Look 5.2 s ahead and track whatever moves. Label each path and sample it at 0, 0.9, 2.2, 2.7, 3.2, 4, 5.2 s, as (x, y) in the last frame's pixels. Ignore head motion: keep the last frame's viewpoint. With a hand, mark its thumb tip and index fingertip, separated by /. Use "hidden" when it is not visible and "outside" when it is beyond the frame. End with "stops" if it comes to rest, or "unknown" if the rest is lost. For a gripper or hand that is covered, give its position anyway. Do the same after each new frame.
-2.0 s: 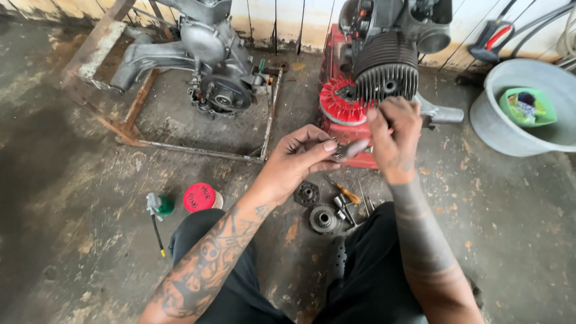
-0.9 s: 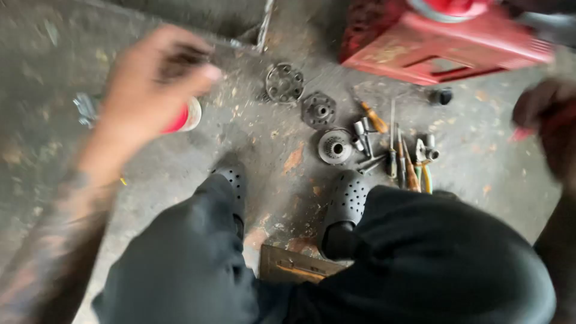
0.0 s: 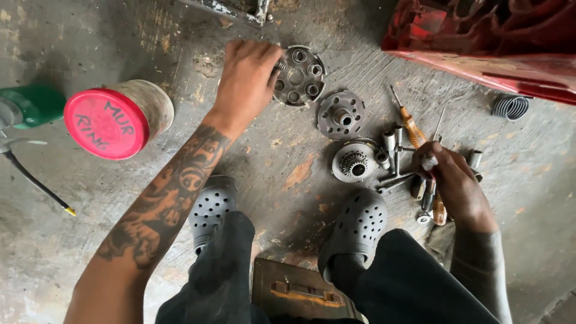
red-handled toothbrush: (430, 171) (427, 170) (422, 170) (430, 170) outside hidden hidden
small metal coil spring: hidden hidden (262, 97) (249, 119) hidden hidden hidden
left hand: (274, 71)/(281, 56) (279, 72)/(276, 64) (260, 98)/(265, 65) (255, 129)/(249, 116) unknown
right hand: (434, 152)/(417, 156) (434, 158)/(422, 155) (431, 153)/(422, 158) (446, 147)/(421, 169) outside unknown

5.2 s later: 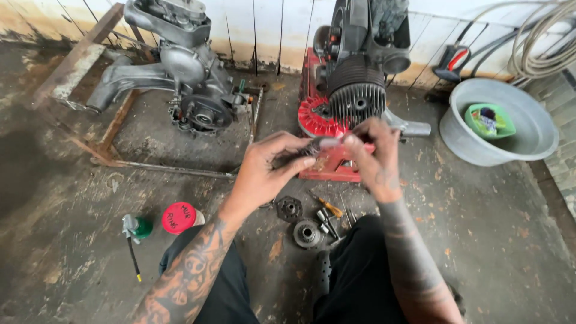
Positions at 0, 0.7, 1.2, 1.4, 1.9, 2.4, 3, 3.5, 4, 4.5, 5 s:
red-handled toothbrush: (346, 141) (341, 145) (355, 136) (346, 139) (348, 138) (340, 145) (339, 147) (342, 148) (341, 141) (341, 141) (336, 151)
left hand: (315, 163)/(312, 146) (311, 160)/(309, 144) (302, 153)/(311, 138) (294, 147)/(308, 140) (298, 150)/(307, 139) (303, 164)/(303, 144) (303, 165)/(304, 140) (296, 155)/(304, 148) (302, 157)/(302, 144) (303, 160)/(299, 142) (307, 169)/(305, 141)
right hand: (344, 140)/(348, 142) (339, 139)/(348, 142) (352, 133)/(353, 140) (341, 136)/(347, 139) (343, 136)/(352, 138) (336, 144)/(344, 146) (333, 143)/(343, 149) (335, 145)/(344, 148) (336, 140)/(343, 144) (334, 140)/(342, 143) (329, 148)/(340, 148)

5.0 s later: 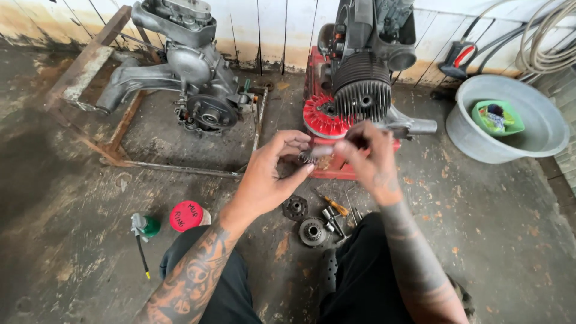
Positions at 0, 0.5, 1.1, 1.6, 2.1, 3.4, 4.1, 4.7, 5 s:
red-handled toothbrush: (340, 148) (336, 155) (343, 150) (341, 159) (347, 147) (335, 150) (340, 144) (340, 140) (343, 137)
small metal coil spring: (308, 159) (302, 160) (311, 155) (309, 158) (307, 157) (312, 148) (312, 155) (308, 152) (307, 153)
left hand: (311, 167)/(308, 139) (310, 167)/(307, 139) (306, 162)/(311, 145) (301, 151)/(302, 151) (300, 149)/(297, 142) (303, 149)/(316, 136) (312, 165)/(315, 140) (307, 168)/(304, 139) (307, 168)/(305, 143)

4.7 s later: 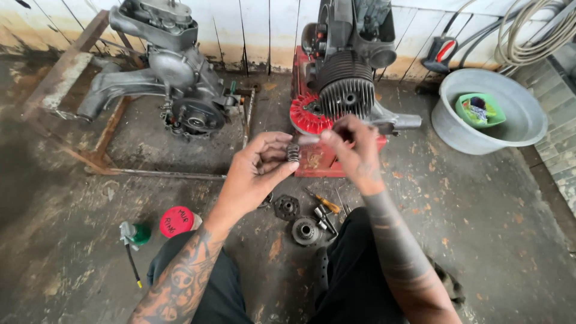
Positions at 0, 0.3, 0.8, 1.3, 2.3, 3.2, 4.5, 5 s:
red-handled toothbrush: (326, 140) (329, 136) (323, 149) (318, 159) (330, 150) (329, 158) (325, 153) (330, 144)
small metal coil spring: (293, 153) (293, 154) (290, 160) (292, 156) (296, 164) (288, 163) (293, 166) (294, 166)
left hand: (293, 169)/(289, 140) (294, 169)/(290, 143) (295, 170)/(289, 144) (293, 167)/(293, 137) (291, 172)/(293, 146) (293, 173)/(290, 141) (303, 179)/(293, 141) (303, 180)/(295, 143)
right hand: (319, 138)/(328, 139) (321, 137)/(329, 138) (316, 148)/(329, 146) (313, 152)/(328, 146) (331, 139)/(333, 141) (326, 147)/(329, 147) (318, 146)/(327, 147) (322, 144)/(331, 145)

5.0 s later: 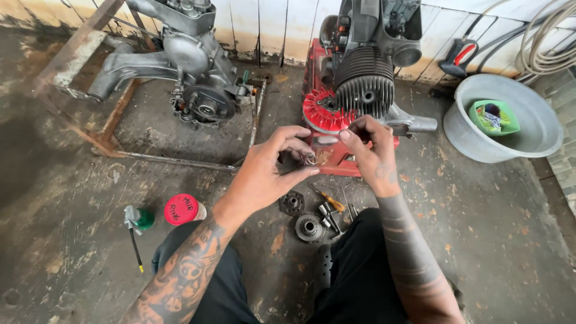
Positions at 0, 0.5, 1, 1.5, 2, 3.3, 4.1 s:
red-handled toothbrush: (344, 139) (337, 145) (330, 154) (329, 159) (339, 141) (333, 148) (342, 145)
small metal coil spring: (308, 159) (309, 159) (303, 160) (302, 163) (306, 160) (303, 149) (304, 147)
left hand: (315, 174)/(310, 135) (314, 174)/(310, 135) (314, 175)/(309, 137) (311, 173)/(307, 135) (312, 174)/(309, 137) (302, 152)/(305, 134) (299, 147)/(295, 145)
right hand: (336, 138)/(344, 140) (333, 141)/(340, 147) (325, 149)/(336, 149) (327, 147)/(337, 149) (333, 141)/(341, 144) (333, 141)/(332, 147) (338, 141)/(342, 143)

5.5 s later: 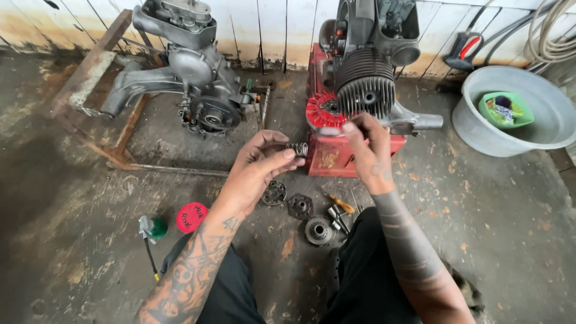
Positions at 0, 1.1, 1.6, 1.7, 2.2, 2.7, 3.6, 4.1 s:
red-handled toothbrush: (345, 132) (331, 141) (324, 146) (329, 141) (328, 143) (323, 150) (328, 144) (384, 118)
small metal coil spring: (298, 148) (296, 158) (294, 160) (296, 162) (293, 164) (291, 159) (297, 167) (267, 150)
left hand: (293, 152)/(288, 141) (301, 168)/(291, 127) (301, 171)/(290, 128) (301, 173)/(290, 129) (302, 173)/(289, 133) (297, 172)/(288, 131) (298, 180)/(293, 132) (266, 163)/(270, 141)
right hand: (342, 130)/(344, 134) (326, 142)/(331, 147) (320, 142)/(327, 146) (324, 139)/(331, 143) (325, 141)/(330, 145) (317, 145)/(326, 147) (321, 141)/(336, 138) (392, 123)/(390, 116)

